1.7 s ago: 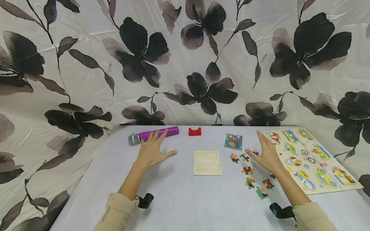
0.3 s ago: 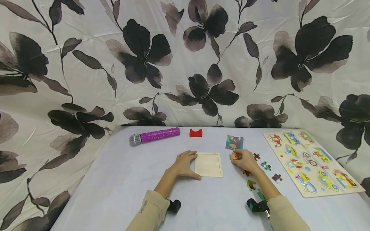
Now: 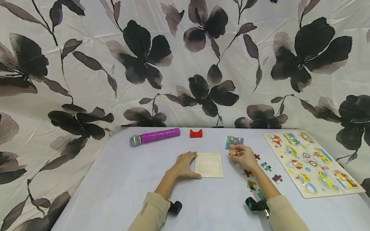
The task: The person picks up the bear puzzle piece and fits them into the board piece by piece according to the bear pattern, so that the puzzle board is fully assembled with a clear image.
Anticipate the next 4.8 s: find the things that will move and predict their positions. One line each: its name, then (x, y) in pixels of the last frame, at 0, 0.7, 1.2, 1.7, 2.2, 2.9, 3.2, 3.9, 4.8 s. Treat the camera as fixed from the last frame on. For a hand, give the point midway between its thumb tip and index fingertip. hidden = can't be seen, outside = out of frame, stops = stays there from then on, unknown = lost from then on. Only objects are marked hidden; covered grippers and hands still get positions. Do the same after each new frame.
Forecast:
orange and brown jigsaw piece: (233, 153) (230, 139) (227, 140) (222, 144) (207, 173) (206, 173) (207, 170) stops
right hand: (226, 152) (224, 141) (222, 140) (216, 143) (204, 170) (201, 171) (201, 169) (202, 169) (240, 153)

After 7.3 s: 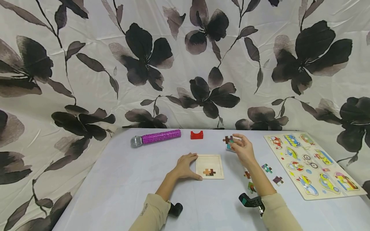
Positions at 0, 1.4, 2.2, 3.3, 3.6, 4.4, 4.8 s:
dark brown and teal jigsaw piece: (228, 140) (214, 157) (213, 163) stops
green and brown jigsaw piece: (245, 162) (245, 162) (245, 162) (245, 161) (244, 162) (241, 143) (237, 141)
right hand: (225, 138) (210, 154) (208, 163) (237, 162) (238, 162) (234, 140) (232, 140)

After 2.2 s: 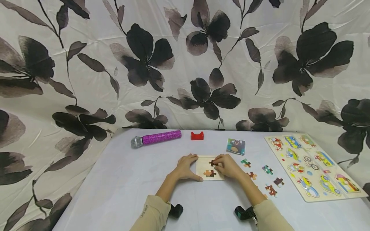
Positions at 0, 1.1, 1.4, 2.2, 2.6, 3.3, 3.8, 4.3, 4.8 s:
green and brown jigsaw piece: (246, 163) (246, 162) (245, 163) (241, 144) (238, 143) (231, 141) (227, 141) (222, 143) (222, 141)
right hand: (209, 164) (238, 163) (239, 163) (235, 141) (232, 141) (227, 141) (221, 140) (216, 141) (218, 141)

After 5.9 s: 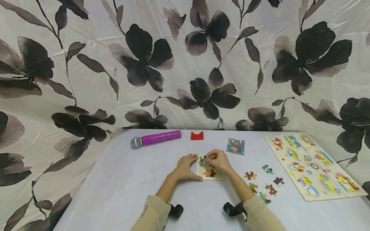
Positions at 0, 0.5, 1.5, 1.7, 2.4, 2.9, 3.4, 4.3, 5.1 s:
brown and tan jigsaw piece: (251, 175) (251, 175) (251, 175) (249, 175) (245, 158) (235, 144) (231, 143) (212, 158) (214, 159)
right hand: (200, 158) (196, 163) (233, 162) (238, 170) (238, 155) (231, 142) (226, 140) (205, 157) (207, 155)

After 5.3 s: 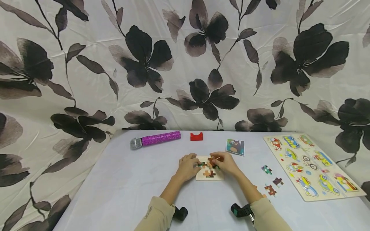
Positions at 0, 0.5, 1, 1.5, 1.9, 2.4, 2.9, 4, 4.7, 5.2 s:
brown and tan jigsaw piece: (212, 161) (209, 164) (208, 166) (210, 163) (214, 159) (209, 164) (209, 166) stops
left hand: (196, 166) (197, 166) (198, 168) (200, 170) stops
right hand: (206, 156) (203, 160) (200, 164) (201, 161) (206, 154) (203, 161) (203, 165) stops

